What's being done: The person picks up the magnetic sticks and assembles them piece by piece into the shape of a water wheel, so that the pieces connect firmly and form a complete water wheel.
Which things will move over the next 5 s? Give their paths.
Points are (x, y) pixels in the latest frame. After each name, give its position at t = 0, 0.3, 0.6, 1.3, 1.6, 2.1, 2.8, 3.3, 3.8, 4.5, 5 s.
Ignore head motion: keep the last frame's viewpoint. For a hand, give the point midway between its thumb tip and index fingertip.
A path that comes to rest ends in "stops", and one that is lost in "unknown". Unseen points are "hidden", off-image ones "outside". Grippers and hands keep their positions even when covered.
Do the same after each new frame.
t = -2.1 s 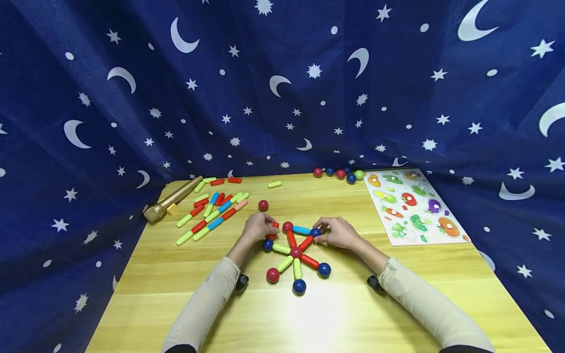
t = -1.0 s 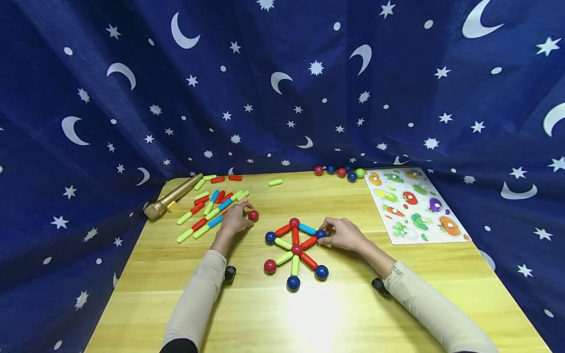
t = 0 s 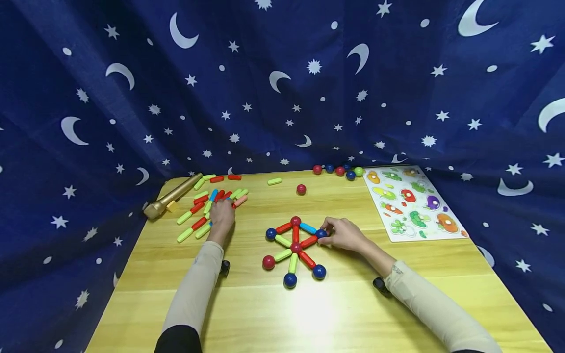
red magnetic stick: (283, 227) (284, 227) (283, 227) (283, 227) (283, 227) (282, 230) (298, 228) (303, 227) (303, 227) (304, 228) (308, 231)
red magnetic stick: (233, 205) (238, 211) (244, 219) (259, 238) (264, 245) (269, 254) (278, 225) (279, 224) (279, 224) (280, 223) (288, 220)
pink magnetic stick: (240, 201) (241, 202) (236, 216) (232, 216) (232, 216) (232, 216) (232, 216) (232, 219) (248, 224) (263, 241) (267, 230)
lime green magnetic stick: (201, 231) (201, 231) (201, 231) (201, 231) (201, 231) (201, 231) (201, 231) (201, 231) (201, 231) (201, 231) (219, 219)
left hand: (236, 207) (236, 204) (236, 202) (264, 233) (268, 242) (273, 248) (281, 224) (238, 217) (255, 227) (270, 240) (232, 224)
right hand: (327, 239) (326, 239) (326, 239) (326, 238) (326, 238) (325, 239) (314, 238) (319, 237) (319, 237) (320, 238) (321, 246)

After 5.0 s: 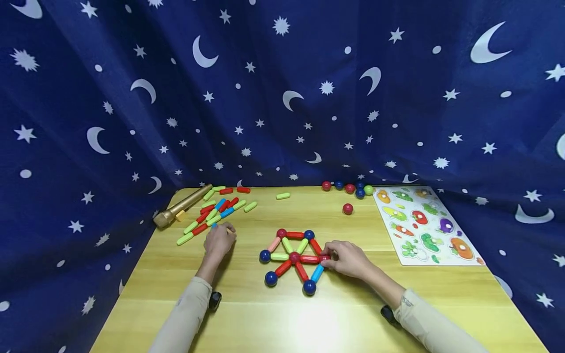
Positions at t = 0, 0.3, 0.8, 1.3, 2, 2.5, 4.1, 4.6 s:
red magnetic stick: (316, 247) (317, 248) (318, 247) (318, 248) (318, 247) (318, 247) (313, 272) (310, 271)
red magnetic stick: (296, 235) (299, 234) (299, 234) (300, 233) (299, 233) (300, 233) (315, 245) (317, 245)
pink magnetic stick: (275, 244) (277, 242) (277, 240) (277, 240) (277, 239) (278, 238) (296, 232) (301, 231)
lime green magnetic stick: (228, 230) hidden hidden hidden (262, 259) (269, 267) (274, 239) (278, 233)
light blue magnetic stick: (215, 225) (215, 227) (217, 225) (216, 224) (217, 227) (217, 227) (215, 223) (255, 243)
left hand: (240, 236) (221, 244) (219, 237) (220, 234) (264, 249) (270, 254) (222, 223) (259, 239)

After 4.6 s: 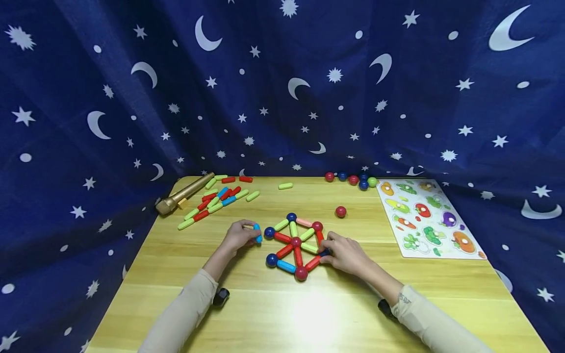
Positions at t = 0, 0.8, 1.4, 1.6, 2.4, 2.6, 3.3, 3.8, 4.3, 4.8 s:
light blue magnetic stick: (258, 233) (271, 248) (270, 248) (271, 247) hidden hidden (275, 231) (274, 232) stops
left hand: (262, 229) (278, 245) (278, 247) (277, 246) (293, 254) (294, 249) (291, 249) (292, 248) (284, 251) (279, 249)
right hand: (326, 261) (328, 262) (327, 262) (327, 261) (327, 261) (326, 260) (328, 229) (327, 230) stops

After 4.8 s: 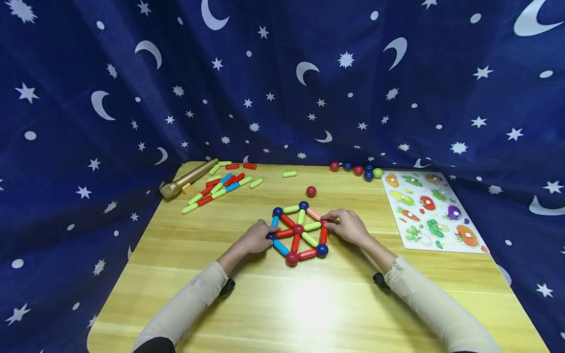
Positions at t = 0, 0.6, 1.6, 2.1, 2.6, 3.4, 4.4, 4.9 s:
red magnetic ball: (311, 191) (311, 191) (311, 191) (311, 191) (311, 191) (311, 191) (311, 191) (283, 196)
red magnetic stick: (307, 254) (307, 255) (307, 254) (303, 257) (298, 262) stops
red magnetic stick: (323, 234) (323, 235) (323, 235) (321, 238) (322, 248) stops
pink magnetic stick: (313, 214) (313, 214) (313, 214) (313, 216) (317, 224) stops
light blue magnetic stick: (232, 187) (232, 187) (232, 187) (232, 187) hidden hidden (297, 225) (300, 230)
right hand: (329, 224) (329, 224) (329, 223) (328, 227) (331, 238) (331, 242) stops

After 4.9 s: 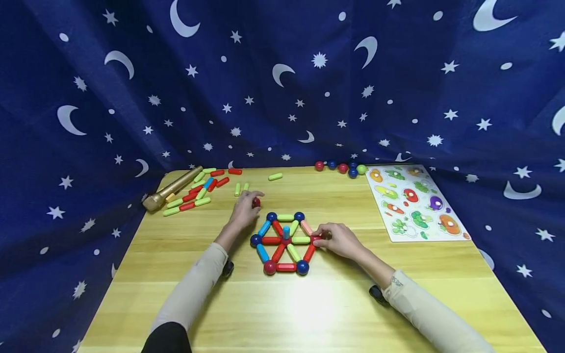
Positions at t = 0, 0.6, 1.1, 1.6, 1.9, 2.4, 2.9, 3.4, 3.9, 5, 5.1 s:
red magnetic ball: (256, 202) (281, 216) (282, 222) (287, 219) (287, 217) (289, 214) (286, 215) (283, 217) (290, 223) (281, 213) (281, 216)
red magnetic stick: (286, 267) (286, 267) (286, 267) (286, 267) (287, 267) (300, 264) (301, 262) stops
red magnetic stick: (309, 253) (310, 253) (310, 253) (310, 253) (309, 253) (318, 245) (318, 243) (319, 240) (319, 244) hidden hidden
lime green magnetic stick: (237, 188) (237, 188) (237, 188) (237, 188) (246, 192) (259, 199) (273, 205) (279, 212) stops
lime green magnetic stick: (245, 187) (245, 187) (245, 187) (245, 187) (245, 187) (245, 187) (245, 187) (245, 187) (233, 187) (268, 208) (270, 209)
left hand: (270, 206) (289, 213) (294, 226) (273, 206) (251, 185) (249, 192) (273, 205) (282, 210) (253, 186) (277, 210) (279, 212)
right hand: (319, 243) (319, 243) (319, 243) (319, 243) (320, 242) (324, 233) (324, 231) (319, 223) (304, 219) (300, 223) (300, 223)

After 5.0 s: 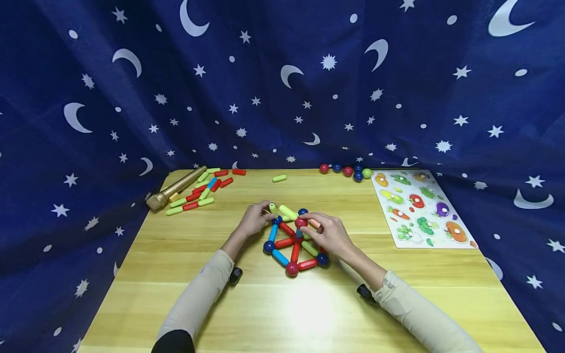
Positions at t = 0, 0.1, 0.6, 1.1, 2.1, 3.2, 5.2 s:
red magnetic stick: (308, 264) (308, 263) (315, 264) (323, 263) (322, 261) (323, 262) (329, 254)
pink magnetic stick: (314, 224) (314, 223) hidden hidden (302, 222) hidden hidden
light blue magnetic stick: (273, 233) (273, 233) (273, 241) (275, 255) (275, 255) (275, 256) (278, 232)
lime green magnetic stick: (288, 212) (289, 212) (288, 215) (289, 220) (288, 224) (289, 226) (292, 215)
lime green magnetic stick: (274, 211) (275, 212) (272, 221) (270, 235) (268, 234) (267, 237) (286, 218)
dark blue magnetic ball: (358, 176) (358, 176) (358, 176) (358, 176) (355, 175) (272, 216) (284, 204)
left hand: (281, 212) (283, 214) (282, 228) (276, 244) (277, 242) (275, 243) (213, 203)
right hand: (306, 226) (306, 226) (305, 227) (308, 232) (357, 175) (276, 218) (307, 231)

